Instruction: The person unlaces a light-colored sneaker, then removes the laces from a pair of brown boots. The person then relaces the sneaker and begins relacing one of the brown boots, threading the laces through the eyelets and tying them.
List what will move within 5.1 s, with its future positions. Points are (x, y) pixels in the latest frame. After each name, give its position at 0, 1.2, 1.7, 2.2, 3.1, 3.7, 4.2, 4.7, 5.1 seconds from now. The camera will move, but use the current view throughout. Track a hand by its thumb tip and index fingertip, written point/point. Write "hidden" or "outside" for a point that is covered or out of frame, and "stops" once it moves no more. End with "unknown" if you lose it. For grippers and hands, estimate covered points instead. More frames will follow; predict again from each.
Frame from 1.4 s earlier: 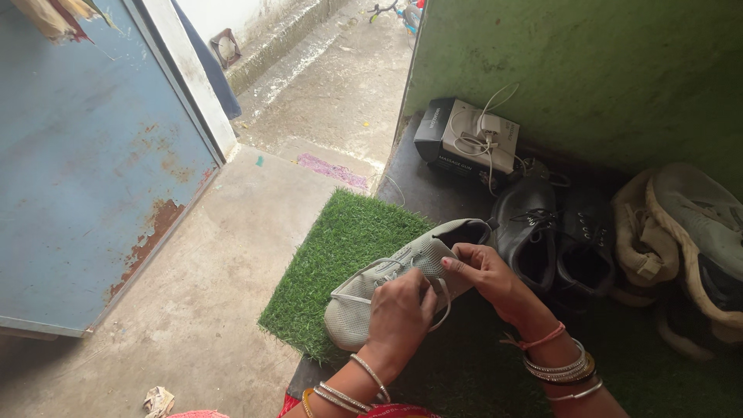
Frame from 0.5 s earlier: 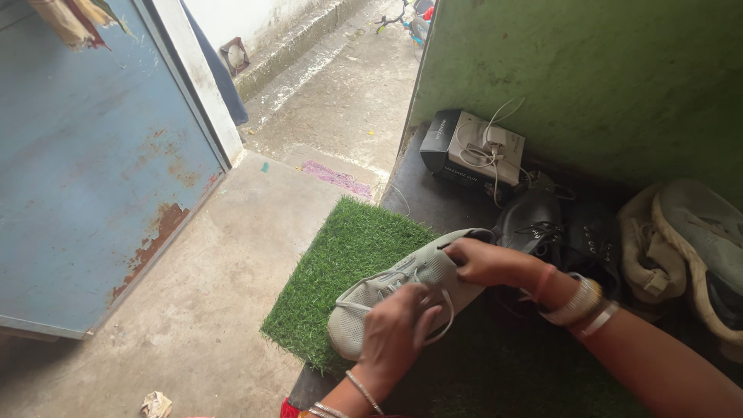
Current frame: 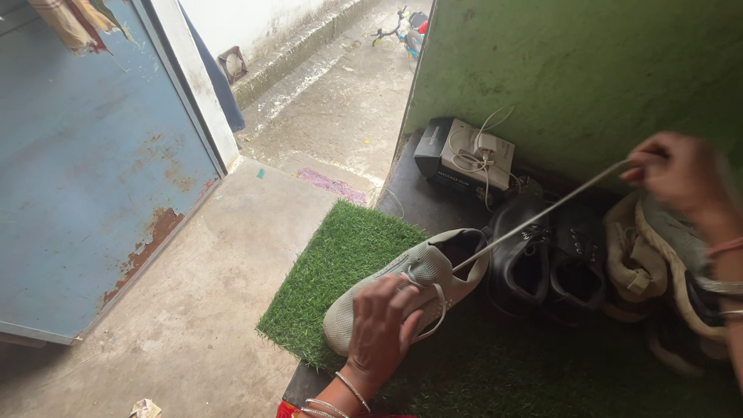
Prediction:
light grey knit sneaker: (409, 286) (408, 296) (403, 294) (408, 293) (405, 297) (411, 291) (397, 286) (416, 297) (414, 304)
off-white shoelace: (488, 247) (402, 289) (410, 282) (408, 285) (410, 286) (414, 280) (387, 252) (419, 278) (417, 288)
left hand: (421, 313)/(410, 286) (371, 270)/(379, 266) (396, 278)/(395, 261) (413, 283)/(412, 256) (410, 277)/(411, 264) (374, 202)/(386, 206) (250, 157)/(248, 153) (404, 250)/(400, 252) (395, 252)/(393, 260)
right hand: (633, 155)/(627, 159) (443, 258)/(444, 259) (427, 274)/(413, 271) (427, 275)/(417, 271) (433, 264)/(420, 262) (452, 236)/(429, 250) (432, 248)/(431, 242) (438, 246)/(434, 244) (453, 244)/(457, 234)

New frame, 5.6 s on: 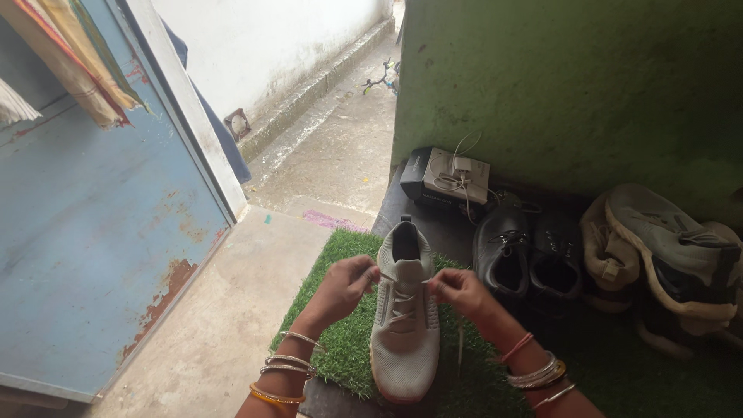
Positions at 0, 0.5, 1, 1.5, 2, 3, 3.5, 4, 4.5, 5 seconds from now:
light grey knit sneaker: (405, 316) (405, 316) (403, 313) (408, 325) (404, 334) (402, 340) stops
off-white shoelace: (404, 297) (402, 294) (402, 300) (405, 321) (405, 321) (400, 316) (398, 322) (404, 311) (399, 312) (409, 317)
left hand: (376, 269)/(374, 280) (348, 272)/(347, 284) (412, 260)/(400, 254) (403, 308)/(393, 283) (392, 322)/(391, 304) (377, 292)/(371, 296) (390, 271)/(396, 274) (409, 266)/(421, 256) (352, 237)/(359, 233) (422, 294)/(434, 286)
right hand: (432, 283)/(432, 294) (454, 284)/(448, 295) (411, 289)/(400, 254) (414, 306)/(414, 290) (420, 319)/(409, 299) (431, 298)/(430, 305) (415, 296)/(410, 299) (409, 283)/(400, 280) (429, 265)/(426, 277) (429, 252)/(426, 258)

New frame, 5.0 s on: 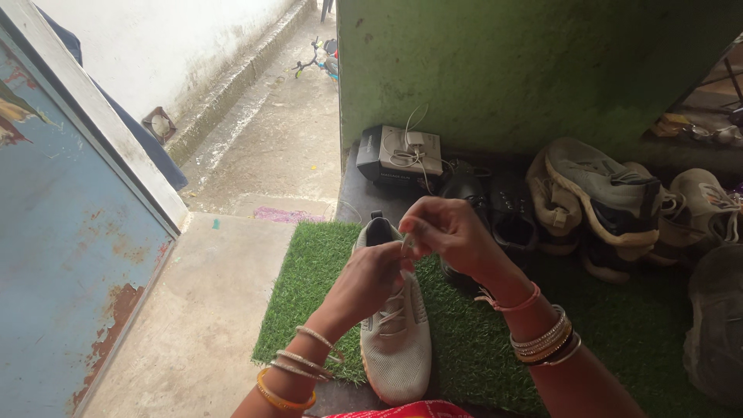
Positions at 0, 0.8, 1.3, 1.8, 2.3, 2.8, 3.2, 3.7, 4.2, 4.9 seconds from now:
left hand: (404, 266)/(414, 256) (400, 275)/(411, 271) (394, 271)/(399, 260) (347, 298)/(343, 293) (352, 280)/(351, 273) (374, 293)/(370, 293) (360, 296)/(362, 300) (389, 272)/(392, 277) (398, 272)/(400, 265) (384, 271)/(382, 261)
right hand: (406, 224)/(403, 230) (401, 260)/(386, 260) (405, 259)/(387, 252) (467, 255)/(454, 248) (430, 275)/(424, 255) (400, 280)/(409, 284) (405, 274)/(411, 276) (413, 288)/(412, 289) (409, 264)/(414, 261) (399, 279)/(390, 271)

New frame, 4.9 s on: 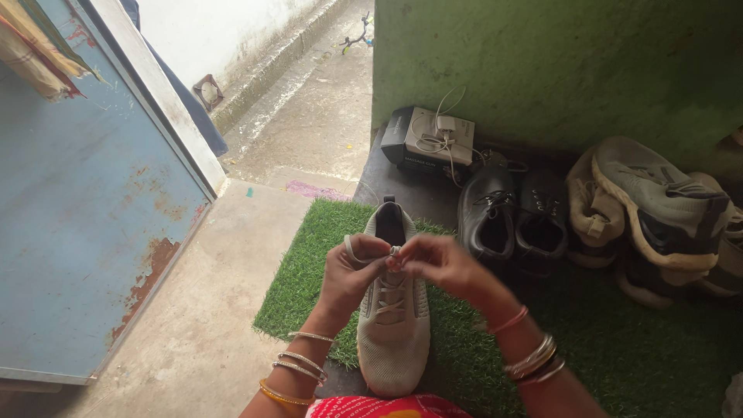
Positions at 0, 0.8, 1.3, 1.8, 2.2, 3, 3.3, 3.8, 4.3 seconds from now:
left hand: (390, 260)/(390, 249) (399, 274)/(393, 268) (397, 266)/(388, 266) (369, 282)/(354, 286) (362, 282)/(350, 285) (334, 279)/(336, 290) (354, 243)/(367, 252) (396, 261)/(399, 254) (392, 257)/(397, 251)
right hand: (403, 269)/(395, 260) (403, 275)/(403, 271) (406, 247)/(404, 250) (415, 243)/(423, 250) (413, 249)/(424, 255) (413, 243)/(417, 247) (403, 242)/(405, 245) (389, 252)/(396, 249) (400, 267)/(399, 251)

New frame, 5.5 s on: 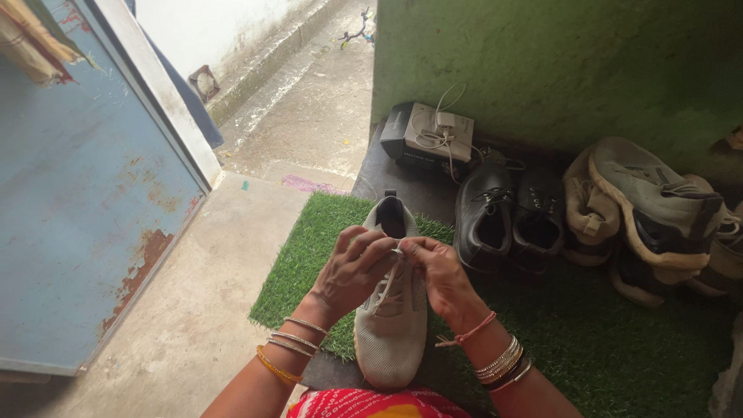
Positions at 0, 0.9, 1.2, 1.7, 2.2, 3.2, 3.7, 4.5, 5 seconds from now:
light grey knit sneaker: (390, 297) (390, 297) (390, 297) (393, 296) (393, 295) (408, 273) (615, 194) (628, 210) (618, 196)
off-white shoelace: (392, 272) (395, 272) (609, 150) stops
left hand: (387, 269)/(397, 255) (387, 283)/(383, 276) (372, 239)/(371, 224) (409, 265)/(392, 246) (396, 224)/(382, 236) (413, 260)/(416, 259) (679, 177)/(679, 191) outside outside
right hand: (407, 242)/(404, 245) (420, 234)/(418, 235) (450, 225)/(446, 219) (402, 286)/(422, 244) (459, 276)/(451, 269) (456, 289)/(466, 248) (726, 271)/outside outside outside

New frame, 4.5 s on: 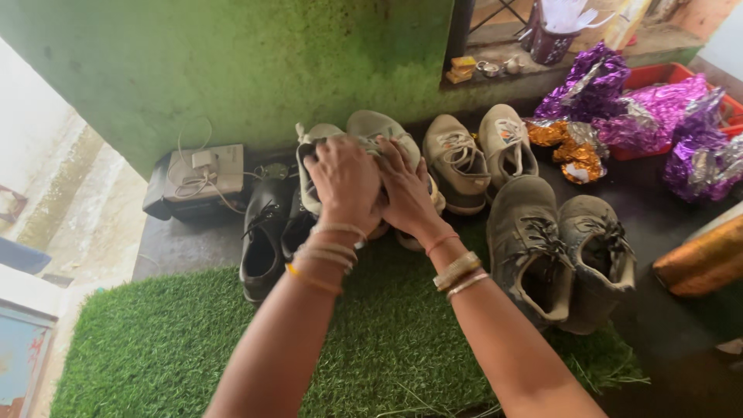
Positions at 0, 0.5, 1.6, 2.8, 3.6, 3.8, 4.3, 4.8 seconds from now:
brown boot: (528, 250) (505, 214) (323, 264) (159, 349) (189, 380) (184, 386) stops
brown boot: (596, 261) (571, 209) (470, 299) (128, 314) (74, 365) (74, 365) (84, 347) (71, 353)
dark boot lace: (608, 236) (608, 236) (608, 236) (608, 236) (608, 236) (608, 236) (120, 323) (129, 309)
left hand: (363, 152)/(348, 145) (520, 234)/(484, 204) (205, 283)/(233, 249) (108, 407)/(86, 398) (100, 382)/(97, 370) (92, 361)/(88, 345) (103, 348)/(88, 329) (118, 320)/(117, 315)
right hand: (376, 191)/(371, 154) (545, 212)/(569, 214) (470, 252)/(491, 271) (154, 381)/(176, 307) (186, 350)/(168, 330) (161, 360)/(152, 338) (141, 305)/(146, 300) (165, 273)/(169, 269)

